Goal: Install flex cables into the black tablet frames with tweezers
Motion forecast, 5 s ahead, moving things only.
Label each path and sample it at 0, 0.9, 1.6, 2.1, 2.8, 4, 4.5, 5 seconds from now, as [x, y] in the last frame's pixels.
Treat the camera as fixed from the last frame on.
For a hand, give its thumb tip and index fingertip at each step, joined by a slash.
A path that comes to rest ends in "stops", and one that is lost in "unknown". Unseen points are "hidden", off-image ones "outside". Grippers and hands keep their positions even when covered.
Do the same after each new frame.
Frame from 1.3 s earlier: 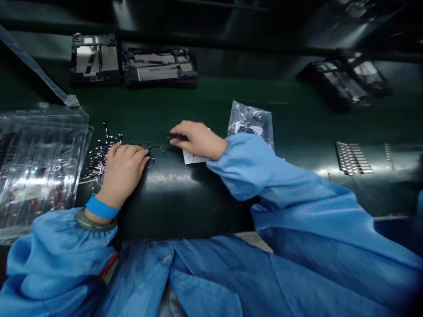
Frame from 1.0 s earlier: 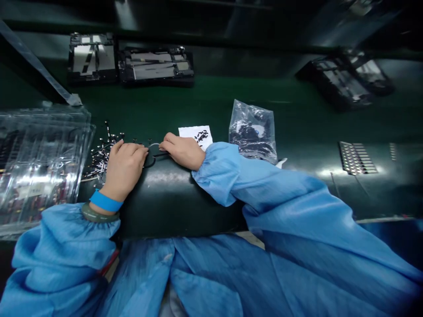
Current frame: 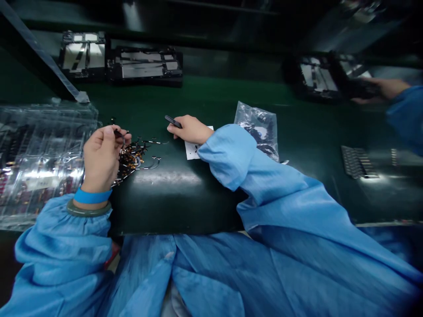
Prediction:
black tweezers: [174, 122] [183, 128] [159, 143] [158, 119] [158, 133] [150, 156] [163, 146] [167, 129]
large pile of flex cables: [127, 157] [118, 152] stops
small bunch of black flex cables: hidden hidden hidden hidden hidden [140, 150] [146, 138] [156, 122]
left hand: [112, 126]/[121, 131] [143, 160]/[137, 144] [142, 164]/[141, 150] [140, 164]/[140, 151] [140, 164]/[138, 151] [134, 157]/[133, 140] [131, 155]/[128, 138] [131, 157]/[131, 141]
right hand: [168, 128]/[169, 134] [171, 139]/[172, 141] [159, 146]/[158, 141] [166, 121]/[163, 121] [162, 132]/[153, 124] [148, 150]/[145, 147] [158, 143]/[155, 140] [168, 126]/[165, 124]

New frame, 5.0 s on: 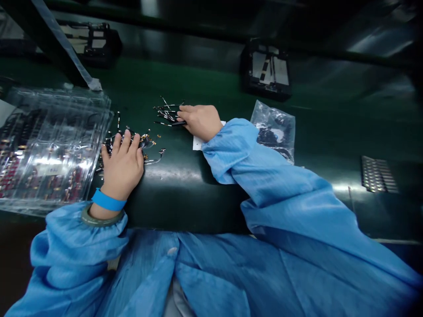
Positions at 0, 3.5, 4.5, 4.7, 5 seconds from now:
black tablet frame: hidden [164, 198] [210, 210] stops
black tweezers: [179, 123] [348, 144] [297, 169] [302, 169] [299, 154]
small bunch of black flex cables: [169, 114] [176, 109] stops
clear plastic bag of black parts: [274, 130] [274, 130] [274, 130] [276, 129] [273, 121]
left hand: [142, 150]/[141, 133] [130, 173]/[140, 165] [267, 160]/[269, 145] [269, 153]/[265, 150] [271, 152]/[268, 151]
right hand: [180, 120]/[177, 118] [372, 113]/[322, 138] [281, 163]/[279, 160] [288, 160]/[285, 157] [285, 146]/[285, 145]

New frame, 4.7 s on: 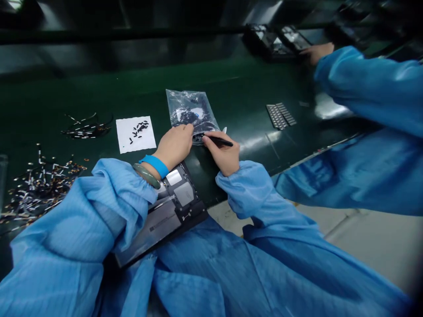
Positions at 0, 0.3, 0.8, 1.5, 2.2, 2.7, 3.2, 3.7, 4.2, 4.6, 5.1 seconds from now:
black tablet frame: [157, 214] [157, 214] [157, 214] [157, 214] [157, 214] [157, 214] [157, 214] [140, 220] [141, 219] [145, 219] [146, 220]
black tweezers: [217, 141] [214, 129] [214, 137] [216, 141] [213, 144] [181, 155] [171, 151] [153, 163] stops
clear plastic bag of black parts: [192, 114] [185, 109] [186, 111] [186, 111] [187, 121] stops
left hand: [190, 137]/[190, 135] [191, 136]/[192, 135] [187, 141]/[189, 139] [187, 141]/[189, 139] [189, 162]/[186, 150] [167, 184]/[161, 184] [116, 188]/[114, 175] [75, 205]/[74, 196] outside outside outside
right hand: [204, 138]/[204, 136] [202, 126]/[202, 125] [199, 134]/[200, 135] [202, 142]/[204, 138] [202, 144]/[204, 144] [171, 156]/[174, 160] [154, 155]/[160, 156] [132, 175]/[138, 171] [131, 170]/[145, 167] stops

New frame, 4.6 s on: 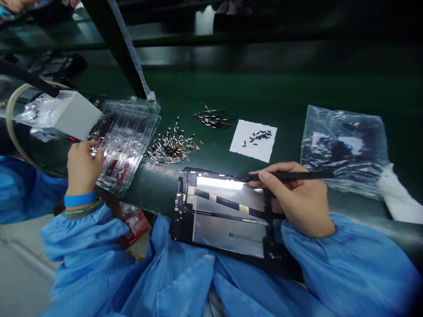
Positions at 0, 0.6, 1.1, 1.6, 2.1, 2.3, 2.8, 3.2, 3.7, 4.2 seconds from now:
black tweezers: [288, 176] [290, 175] [323, 184] [256, 203] [228, 209] [230, 201] [221, 217] [256, 217] [279, 173] [224, 206]
thin flex cable: hidden [105, 141] [84, 111] [195, 175] [227, 167] [224, 176] [217, 186] [220, 190] [237, 186] hidden
left hand: [103, 150]/[96, 144] [104, 138]/[100, 137] [92, 127]/[100, 130] [207, 162]/[213, 169] [241, 204]/[229, 207] [232, 202]/[220, 212] [230, 214]/[224, 214] [225, 183]/[241, 193] [218, 185]/[219, 182] [208, 176]/[210, 172]
right hand: [255, 170]/[261, 173] [256, 168]/[263, 171] [284, 172]/[283, 175] [237, 194]/[228, 192] [233, 189]/[221, 185] [237, 185]/[232, 188] [230, 198]/[225, 200] [249, 195]/[245, 199] [238, 171]/[230, 163] [220, 187]/[215, 183]

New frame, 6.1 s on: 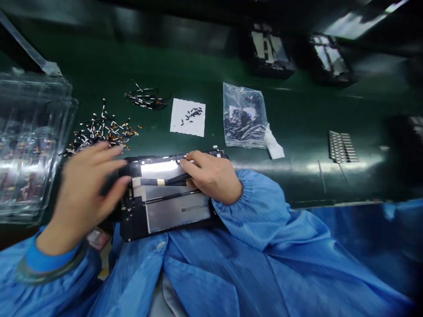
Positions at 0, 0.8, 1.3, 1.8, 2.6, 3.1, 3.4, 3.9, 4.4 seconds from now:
black tablet frame: [173, 194] [174, 191] [174, 190] [177, 190] [88, 131] [113, 132] [115, 133] [115, 131] [114, 135]
black tweezers: [178, 180] [194, 184] [195, 183] [215, 177] [249, 179] [245, 181] [245, 183] [245, 177] [201, 162]
right hand: [189, 168]/[184, 168] [202, 170]/[192, 164] [202, 167]/[193, 162] [222, 167]/[212, 158] [233, 185]/[221, 174] [229, 189]/[214, 174] [232, 196]/[212, 172] [229, 179]/[226, 179] [179, 163]/[178, 169]

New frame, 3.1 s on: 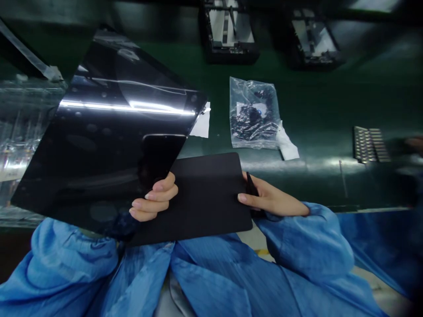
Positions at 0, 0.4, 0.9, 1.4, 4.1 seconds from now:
black tablet frame: [109, 141] [111, 142] [111, 139] [112, 142] outside
black tweezers: [252, 187] [252, 189] [252, 182] [202, 170] hidden
black rectangular mat: [195, 197] [195, 197] [196, 197] [186, 212] [186, 212]
left hand: [175, 170]/[153, 188] [174, 174]/[152, 190] [167, 172]/[152, 191] [182, 169]/[168, 185] [8, 154]/outside
right hand: [234, 196]/[218, 178] [237, 203]/[216, 175] [234, 185]/[232, 183] [179, 171]/[178, 176] outside

